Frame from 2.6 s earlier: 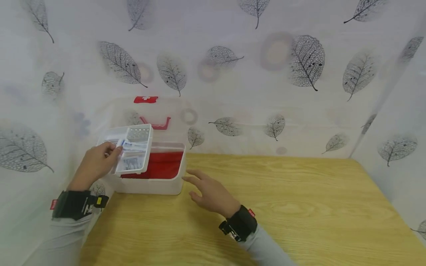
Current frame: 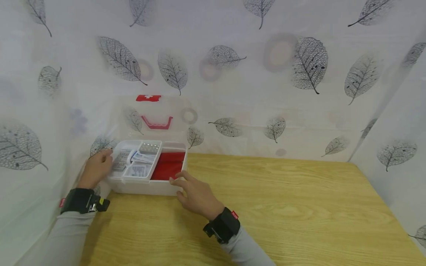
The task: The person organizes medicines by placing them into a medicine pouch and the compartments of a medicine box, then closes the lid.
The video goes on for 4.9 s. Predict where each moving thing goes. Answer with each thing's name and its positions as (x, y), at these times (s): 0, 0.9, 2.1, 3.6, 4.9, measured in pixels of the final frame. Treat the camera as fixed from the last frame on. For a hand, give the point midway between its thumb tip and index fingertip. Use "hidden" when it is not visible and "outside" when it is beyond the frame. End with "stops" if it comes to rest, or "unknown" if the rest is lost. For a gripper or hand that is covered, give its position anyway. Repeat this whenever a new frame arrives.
white compartment tray with medicines: (133, 160) (168, 177) (213, 208) (236, 207) (236, 207)
white first-aid box with clear lid and red handle: (148, 171) (180, 186) (224, 210) (245, 209) (247, 208)
left hand: (109, 152) (141, 169) (183, 193) (206, 169) (207, 179)
right hand: (173, 189) (212, 209) (269, 233) (287, 177) (292, 192)

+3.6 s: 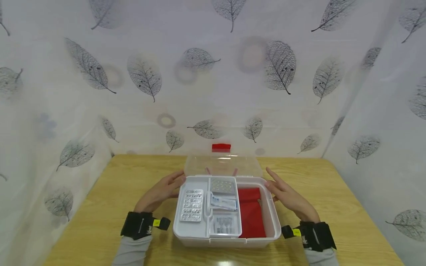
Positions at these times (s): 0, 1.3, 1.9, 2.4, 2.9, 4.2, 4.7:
white first-aid box with clear lid and red handle: (226, 212) (228, 210) (227, 209) (229, 209) (229, 208) (226, 207) (223, 199)
left hand: (185, 174) (185, 184) (183, 204) (207, 209) (214, 212) (221, 225) (219, 211)
right hand: (266, 176) (271, 191) (276, 206) (276, 201) (277, 201) (270, 198) (267, 191)

